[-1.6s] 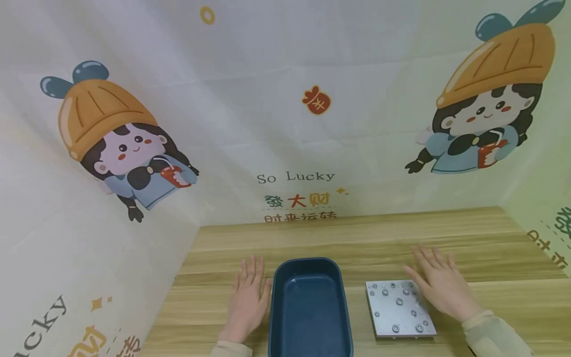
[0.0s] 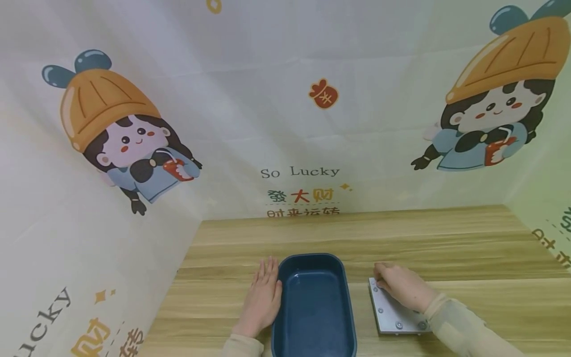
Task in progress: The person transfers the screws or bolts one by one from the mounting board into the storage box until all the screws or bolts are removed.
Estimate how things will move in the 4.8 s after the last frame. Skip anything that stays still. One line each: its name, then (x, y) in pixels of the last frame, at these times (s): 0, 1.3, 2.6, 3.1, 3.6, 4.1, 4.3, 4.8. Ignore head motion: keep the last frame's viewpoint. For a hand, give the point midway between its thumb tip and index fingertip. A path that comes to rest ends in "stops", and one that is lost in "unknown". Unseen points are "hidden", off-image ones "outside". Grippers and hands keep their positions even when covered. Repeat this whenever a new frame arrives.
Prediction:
small silver screw: (378, 281) (378, 281) (361, 255) (330, 255) (310, 276) (312, 284) (313, 287) (315, 295)
right hand: (363, 275) (365, 272) (349, 247) (321, 248) (302, 265) (295, 273) (296, 275) (304, 270)

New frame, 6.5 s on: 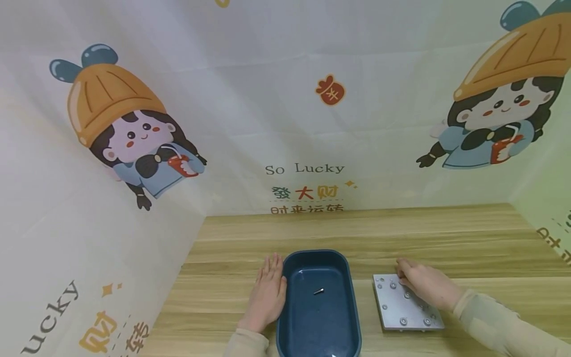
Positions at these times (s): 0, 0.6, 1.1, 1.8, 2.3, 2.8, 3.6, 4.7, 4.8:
small silver screw: (400, 277) (400, 276) (396, 262) (367, 260) (342, 261) (330, 271) (322, 292) (316, 289) (316, 289)
right hand: (382, 270) (383, 268) (379, 254) (353, 250) (333, 253) (319, 254) (309, 265) (341, 257) (346, 256)

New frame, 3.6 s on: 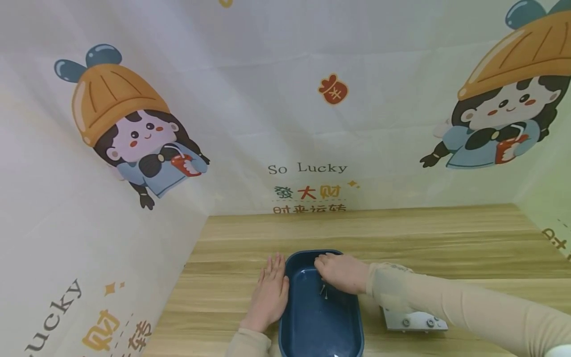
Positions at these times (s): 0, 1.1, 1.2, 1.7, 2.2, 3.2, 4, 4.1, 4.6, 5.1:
thin silver screw: hidden hidden hidden hidden (420, 278) (421, 276) (419, 268) (417, 262) (398, 247) (371, 240)
right hand: (311, 265) (343, 257) (349, 256) (379, 260) (397, 266) (403, 269) (401, 256) (399, 251) (383, 238) (358, 233)

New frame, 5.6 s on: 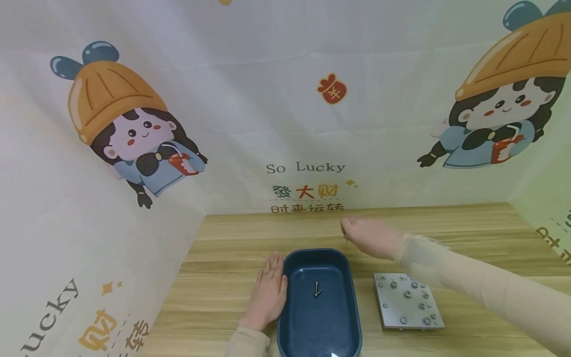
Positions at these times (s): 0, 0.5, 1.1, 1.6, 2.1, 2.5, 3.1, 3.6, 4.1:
thin silver screw: (346, 240) (326, 259) (317, 280) (341, 289) stops
right hand: (337, 232) (316, 248) (307, 264) (308, 267) (321, 256) (341, 253) (362, 271) stops

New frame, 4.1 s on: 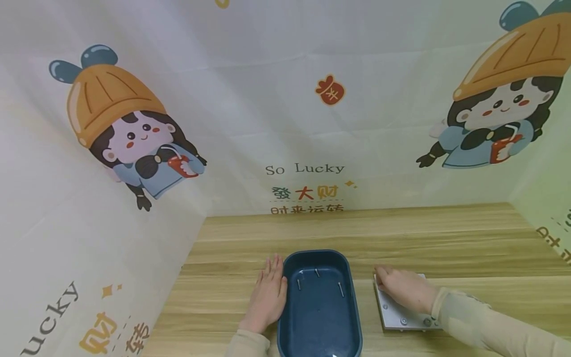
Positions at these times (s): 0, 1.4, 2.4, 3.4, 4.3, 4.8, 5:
long silver screw: (379, 284) (361, 261) (326, 265) (311, 291) (310, 304) stops
right hand: (364, 275) (348, 251) (318, 253) (299, 270) (321, 264) (349, 262) (359, 267)

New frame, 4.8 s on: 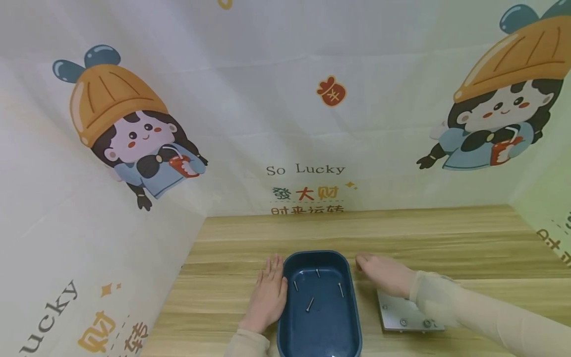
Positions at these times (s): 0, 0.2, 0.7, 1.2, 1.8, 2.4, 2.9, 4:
thick silver bolt: hidden hidden (406, 293) (408, 293) (408, 290) (407, 283) (394, 271) (342, 267)
right hand: (349, 263) (359, 267) (382, 280) (385, 278) (386, 275) (388, 266) (375, 254) (327, 255)

